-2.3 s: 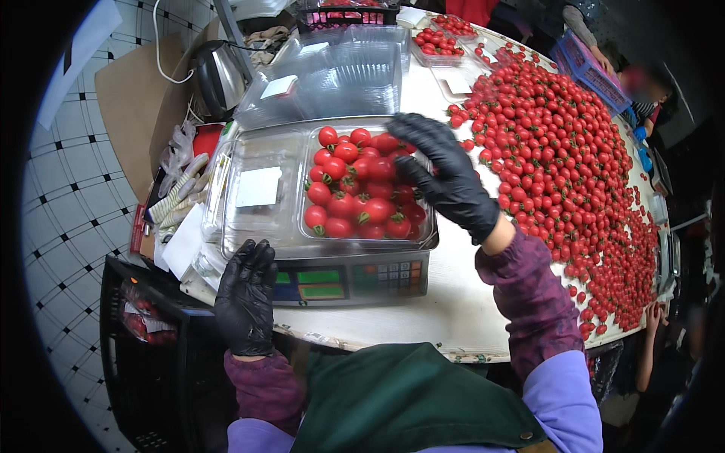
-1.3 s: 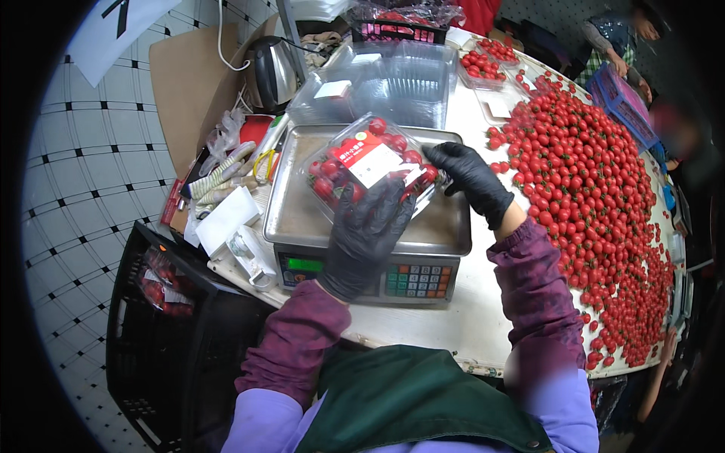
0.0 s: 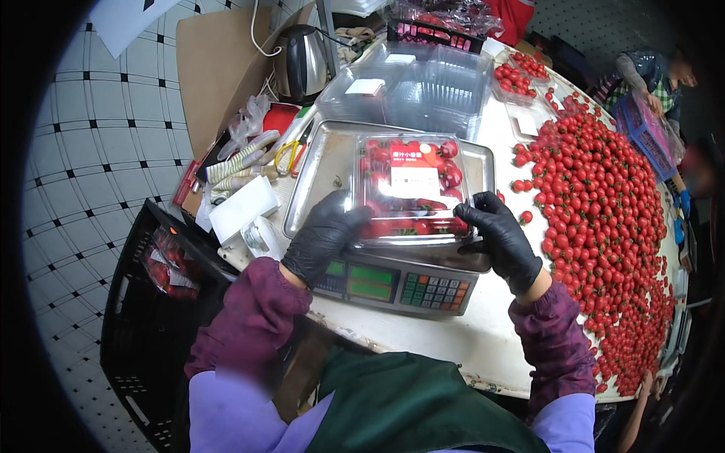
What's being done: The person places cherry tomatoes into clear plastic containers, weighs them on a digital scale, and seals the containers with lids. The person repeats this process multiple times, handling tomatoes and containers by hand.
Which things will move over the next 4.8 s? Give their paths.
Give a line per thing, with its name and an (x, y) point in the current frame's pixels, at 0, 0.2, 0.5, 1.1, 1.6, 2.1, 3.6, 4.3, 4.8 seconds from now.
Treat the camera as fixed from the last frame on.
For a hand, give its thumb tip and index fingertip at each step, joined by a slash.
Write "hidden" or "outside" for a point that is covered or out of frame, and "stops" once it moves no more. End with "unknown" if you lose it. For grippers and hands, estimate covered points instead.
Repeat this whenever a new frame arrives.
clear clamshell box of cherry tomatoes: (410, 187) (413, 187) (411, 188) (418, 185) (418, 185) (418, 185) (415, 182) (409, 155) (453, 150)
strip of clear tape: hidden hidden hidden (286, 259) (278, 266) (323, 322) (405, 260) (426, 198) hidden
left hand: (370, 206)/(364, 195) (375, 212)/(369, 198) (358, 226)/(352, 205) (287, 282)/(297, 273) (288, 282)/(305, 275) (286, 268)/(304, 270) (393, 220)/(434, 185) (390, 143)/(412, 94) (438, 183)/(465, 105)
right hand: (461, 205)/(466, 208) (463, 207)/(467, 207) (464, 212)/(481, 185) (282, 260)/(289, 256) (275, 260)/(283, 261) (350, 366)/(352, 367) (404, 302)/(408, 301) (428, 203)/(425, 201) (423, 267)/(412, 260)

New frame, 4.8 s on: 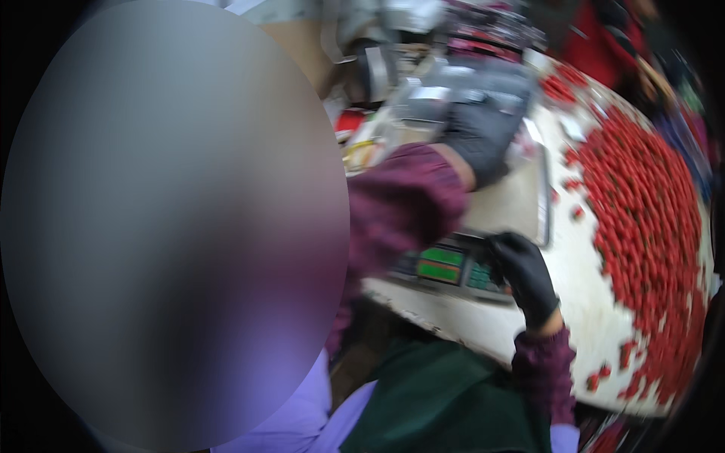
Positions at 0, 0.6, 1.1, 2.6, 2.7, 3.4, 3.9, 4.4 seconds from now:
clear clamshell box of cherry tomatoes: (515, 142) (178, 233) (229, 273) hidden hidden hidden hidden hidden
clear clamshell box of cherry tomatoes: (557, 91) (557, 91) (557, 91) (557, 91) (557, 91) (557, 91) (563, 95) (576, 127)
empty clear plastic container: hidden hidden hidden (543, 54) (536, 51) (500, 90) (500, 103) (504, 112)
left hand: (505, 168)/(523, 100) (174, 218)/(151, 179) (212, 247)/(193, 245) (522, 63)/(512, 57) (533, 69)/(520, 62) (523, 119)/(507, 113) (520, 129)/(520, 104) (538, 337)/(555, 304)
right hand: (493, 245)/(483, 241) (479, 311)/(473, 308) (484, 316)/(479, 311) (510, 359)/(516, 357) (510, 359)/(516, 356) (585, 178)/(587, 169) (585, 150)/(584, 148) (579, 203)/(577, 204)

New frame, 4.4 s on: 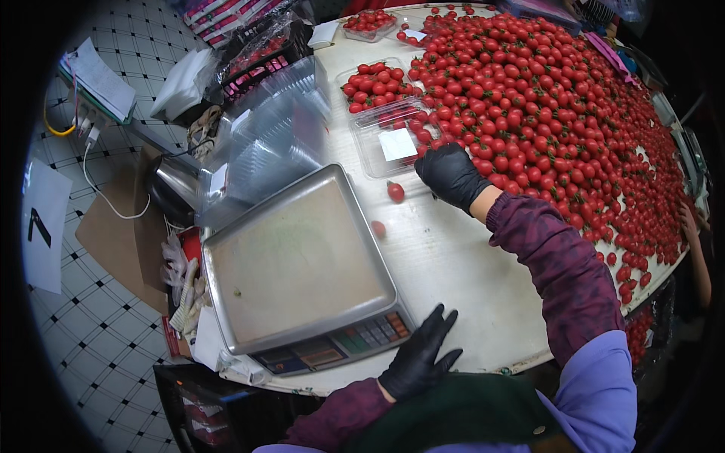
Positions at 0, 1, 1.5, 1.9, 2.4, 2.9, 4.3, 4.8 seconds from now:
clear clamshell box of cherry tomatoes: (377, 88) (455, 221) (463, 222) (463, 216) (470, 239) (468, 271) (495, 247) (498, 248)
left hand: (459, 352)/(457, 313) (453, 312)/(447, 285) (412, 283)/(412, 303) (422, 294)/(438, 293) (450, 347)/(446, 315) (431, 383)/(432, 349) (426, 265)/(434, 249) (421, 256)/(438, 248)
right hand: (432, 169)/(432, 170) (520, 320)/(522, 316) (426, 334)/(414, 321) (444, 268)/(436, 256) (549, 257)/(547, 236) (536, 286)/(539, 265) (535, 265)/(533, 254) (543, 259)/(535, 253)

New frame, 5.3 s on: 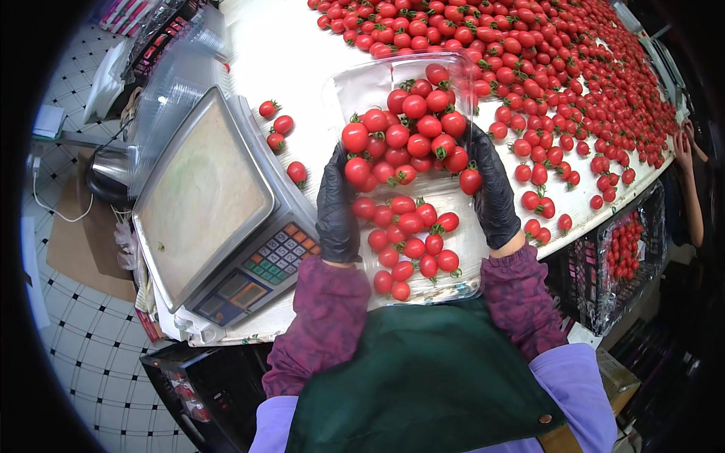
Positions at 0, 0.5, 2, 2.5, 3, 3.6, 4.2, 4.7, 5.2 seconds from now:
clear clamshell box of cherry tomatoes: (406, 125) (409, 131) (378, 131) (375, 121) (380, 108) (378, 107) (372, 115) (379, 112) (384, 107)
red cherry tomato: hidden hidden hidden (429, 156) (387, 162) (385, 119) (393, 106) hidden hidden
left hand: (327, 165)/(351, 139) (327, 169)/(350, 148) (318, 199)/(338, 164) (323, 192)/(340, 160) (348, 186)/(340, 156) (345, 191)/(340, 163) (343, 190)/(339, 163) (357, 186)/(348, 153) (317, 169)/(346, 143)
right hand: (482, 145)/(467, 123) (481, 158)/(468, 128) (414, 204)/(411, 161) (429, 160)/(429, 140) (379, 199)/(363, 171) (390, 122)/(382, 100) (411, 110)/(418, 67) (450, 150)/(438, 123) (457, 138)/(441, 117)

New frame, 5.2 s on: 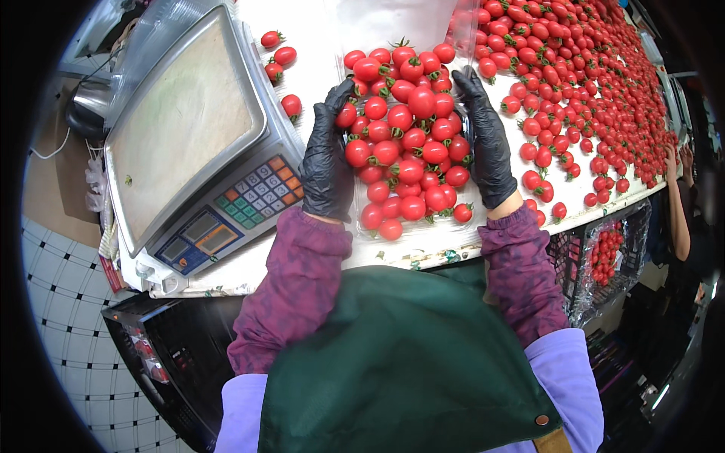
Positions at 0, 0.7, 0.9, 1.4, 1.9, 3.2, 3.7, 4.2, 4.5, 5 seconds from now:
clear clamshell box of cherry tomatoes: (402, 54) (393, 54) (393, 54) (393, 50) hidden (396, 48) (398, 47) (396, 43) (396, 43) (393, 37)
red cherry tomato: hidden hidden hidden (427, 173) (575, 192) (559, 212) stops
red cherry tomato: (423, 102) (423, 102) (423, 102) (423, 102) (423, 102) (423, 102) (423, 102) (426, 109) (364, 37) (362, 42)
left hand: (316, 105)/(353, 84) (363, 135)/(338, 97) (360, 136)/(336, 99) (353, 133)/(336, 101) unknown
right hand: (472, 102)/(457, 78) (434, 137)/(446, 85) (412, 211)/(399, 188) (427, 187)/(430, 160) (568, 203)/(582, 184) (437, 216)/(417, 181) (427, 182)/(405, 145) (427, 125)/(430, 90) (407, 49)/(407, 8) (402, 65)/(395, 36)

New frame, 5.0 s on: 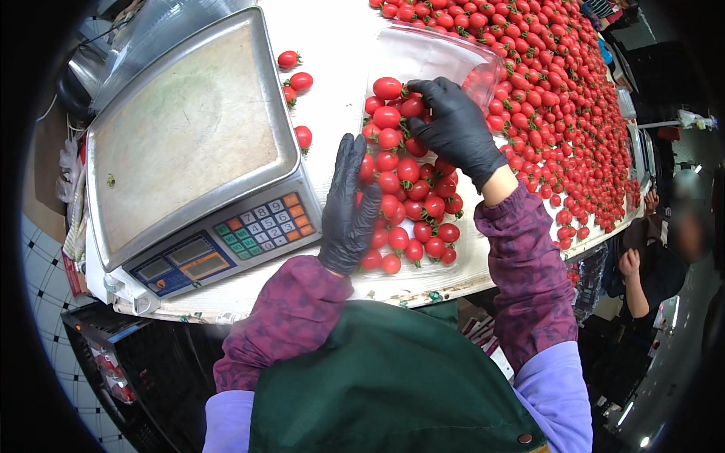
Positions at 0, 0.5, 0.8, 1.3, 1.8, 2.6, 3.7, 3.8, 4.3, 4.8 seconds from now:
clear clamshell box of cherry tomatoes: (419, 91) (418, 95) (424, 97) (420, 100) (419, 95) (417, 98) (422, 98) (423, 97) (411, 107) (400, 249)
red cherry tomato: (415, 104) (445, 63) (528, 173) (495, 227) (504, 243) (491, 218) (435, 73) (421, 82) (421, 82) hidden
left hand: (380, 188)/(359, 145) (382, 187)/(359, 143) (378, 187)/(359, 144) (363, 182)/(345, 143) (357, 175)/(344, 138) (366, 180)/(353, 141) (375, 182)/(357, 141) (374, 177)/(357, 137) (355, 151)/(366, 129) (359, 305)/(369, 278)
right hand: (414, 115)/(413, 86) (454, 66)/(445, 61) (533, 176)/(525, 161) (494, 235)/(504, 220) (503, 247)/(511, 232) (479, 224)/(490, 204) (493, 143)/(493, 116) (486, 153)/(488, 130) (489, 155)/(456, 133) (482, 282)/(445, 272)

